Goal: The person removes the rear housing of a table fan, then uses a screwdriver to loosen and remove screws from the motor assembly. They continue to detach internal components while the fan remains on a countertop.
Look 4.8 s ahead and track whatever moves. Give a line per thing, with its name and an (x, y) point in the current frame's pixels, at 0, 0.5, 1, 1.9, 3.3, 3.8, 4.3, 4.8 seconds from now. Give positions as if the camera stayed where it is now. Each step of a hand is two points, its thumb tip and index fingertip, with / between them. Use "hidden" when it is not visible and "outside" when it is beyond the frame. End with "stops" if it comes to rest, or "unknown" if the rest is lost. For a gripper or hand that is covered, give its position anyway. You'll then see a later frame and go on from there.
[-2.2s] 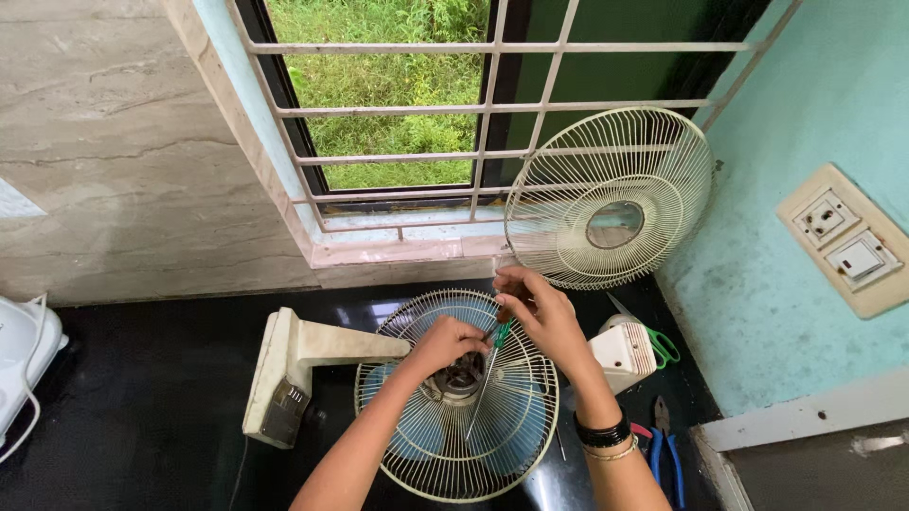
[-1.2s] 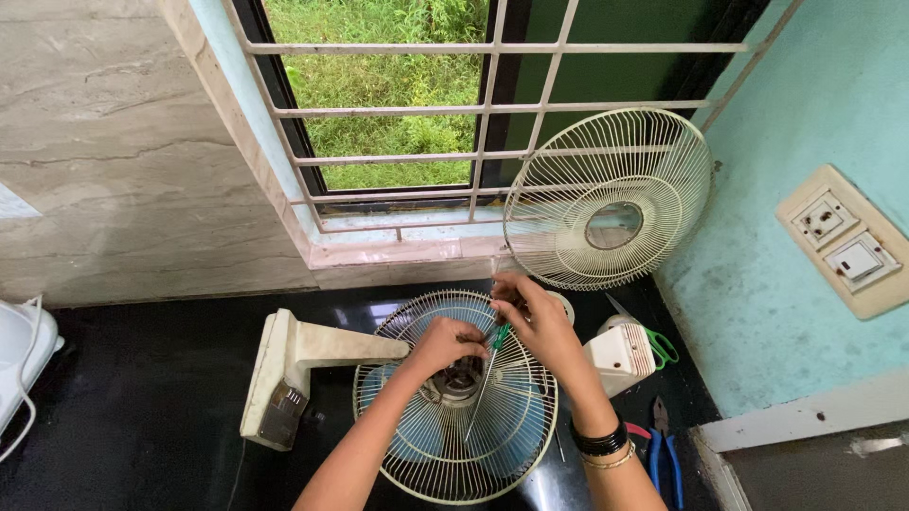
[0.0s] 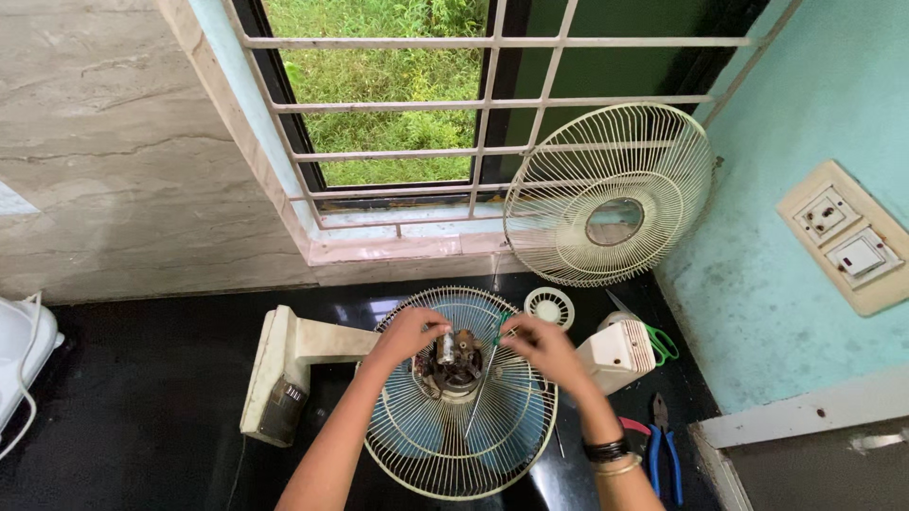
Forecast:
brown-handled screwdriver: (517, 338) (489, 360) (485, 358) stops
right hand: (502, 343)/(502, 333) (479, 371)/(475, 356) stops

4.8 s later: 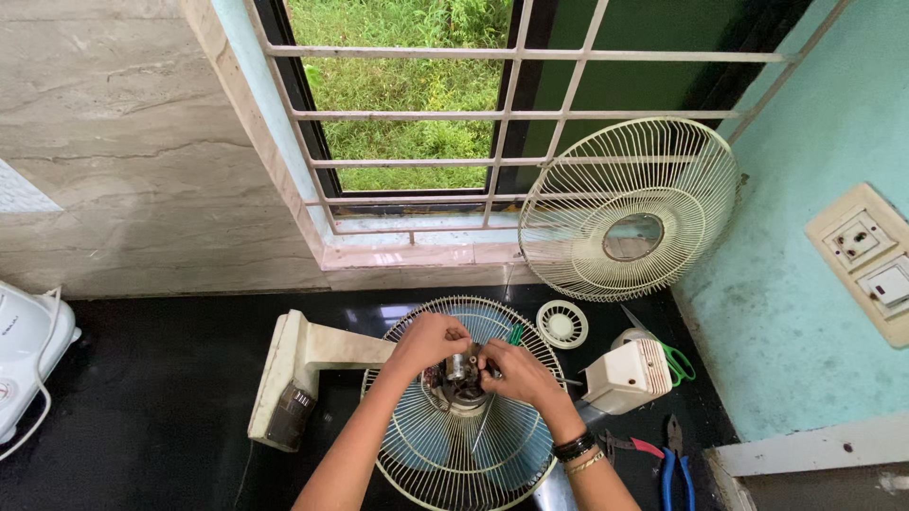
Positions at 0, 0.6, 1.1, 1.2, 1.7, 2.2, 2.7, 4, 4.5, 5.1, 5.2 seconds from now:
brown-handled screwdriver: (493, 369) (494, 369) (492, 366) (491, 366) (494, 358) (515, 358) (583, 392) (725, 455) (692, 427) (503, 372) (502, 368)
small motor screw: hidden hidden hidden hidden (474, 350) (499, 354) (561, 380) hidden hidden hidden hidden
left hand: (467, 345)/(466, 337) (466, 346)/(466, 338) (467, 350)/(467, 341) (467, 350)/(467, 342) (465, 351)/(466, 343) (493, 359)/(492, 353) (553, 381)/(554, 373) (626, 422)/(622, 414) (609, 429)/(602, 429) (468, 422)/(449, 423) (448, 411)/(432, 417)
right hand: (486, 378)/(487, 365) (485, 377)/(486, 365) (484, 375)/(483, 363) (485, 375)/(484, 364) (486, 369)/(488, 355) (500, 366)/(507, 353) (561, 386)/(560, 379) (710, 424)/(704, 419) (678, 399)/(672, 394) (483, 391)/(497, 342) (478, 385)/(494, 334)

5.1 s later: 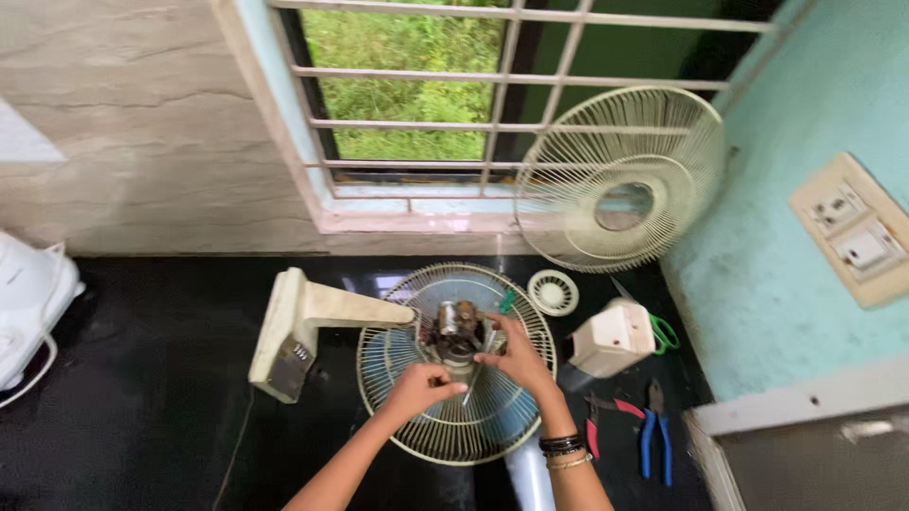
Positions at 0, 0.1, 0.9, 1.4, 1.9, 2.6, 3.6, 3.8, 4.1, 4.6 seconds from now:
brown-handled screwdriver: (496, 341) (495, 337) (487, 335) (478, 338) (495, 364) (523, 363) (519, 381) (521, 382) (539, 366) (547, 352)
metal motor end cover with capacitor: (456, 326) (456, 326) (452, 336) (439, 343) (430, 361) (426, 366) (442, 369) (444, 369) (444, 367) (423, 382)
left hand: (462, 389)/(444, 392) (443, 379)/(427, 385) (440, 360)/(448, 313) (425, 373)/(431, 322) (434, 388)/(414, 336) (435, 398)/(406, 354) (473, 351)/(468, 309) (471, 347)/(470, 313) (472, 346)/(472, 312) (456, 359)/(463, 323)
right hand: (477, 359)/(489, 312) (472, 354)/(486, 304) (474, 349)/(465, 314) (465, 351)/(450, 322) (469, 353)/(455, 328) (501, 336)/(495, 326) (536, 367)/(536, 372) (541, 375)/(540, 375) (561, 358)/(559, 361) (576, 353)/(573, 357)

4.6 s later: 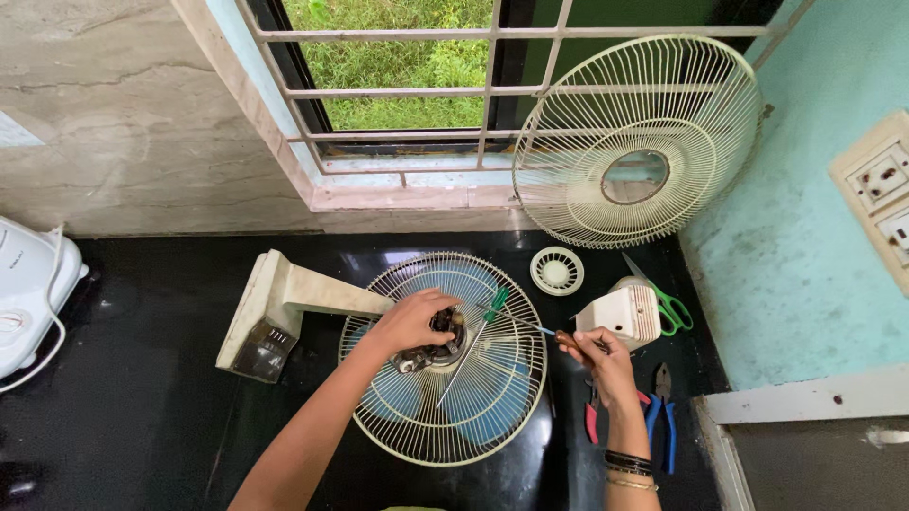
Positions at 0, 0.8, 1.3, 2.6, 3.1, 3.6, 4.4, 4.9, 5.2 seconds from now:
brown-handled screwdriver: (548, 332) (538, 319) stops
left hand: (448, 338)/(458, 300) (477, 311)/(477, 309) (481, 311)/(479, 309) (481, 314)/(481, 313) stops
right hand: (580, 335)/(576, 339) (566, 310)/(562, 313) (565, 307)/(562, 310) (565, 302)/(562, 310) (566, 303)/(562, 310) (566, 301)/(563, 308) (564, 308)/(558, 310) (572, 306)/(562, 306) (567, 313)/(562, 311)

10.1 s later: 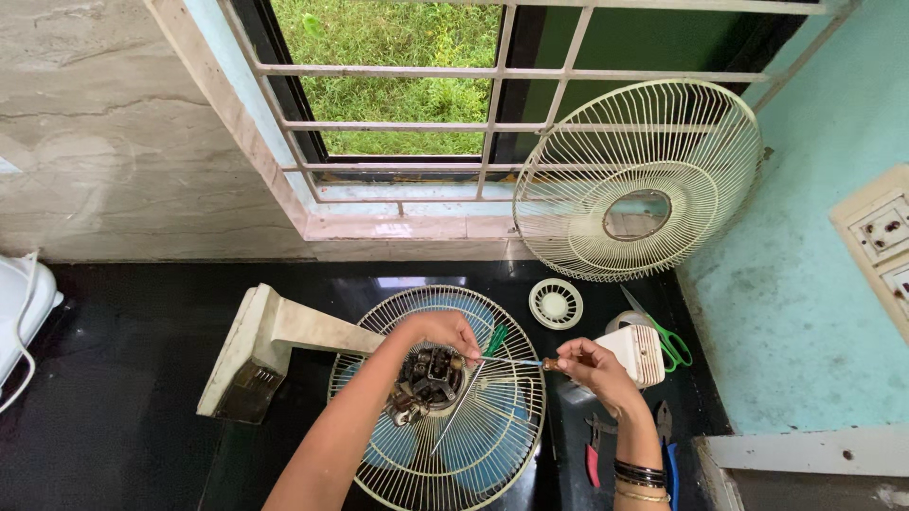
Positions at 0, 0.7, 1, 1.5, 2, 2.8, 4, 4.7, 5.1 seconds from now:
brown-handled screwdriver: (537, 363) (536, 369) (535, 370) (535, 373) (539, 371) (511, 391) (480, 410) stops
left hand: (476, 358)/(476, 360) (475, 359)/(475, 359) (478, 353)/(477, 356) (469, 359)/(473, 353) (460, 357)/(459, 352) (456, 354)/(454, 342) (444, 333)/(440, 329) (449, 336)/(445, 333) (449, 335)/(449, 331)
right hand: (559, 361)/(557, 355) (557, 367)/(551, 366) (551, 369)/(546, 373) (544, 373)/(544, 384) (547, 386)/(549, 373) (500, 397)/(516, 398) (466, 349)/(465, 357) stops

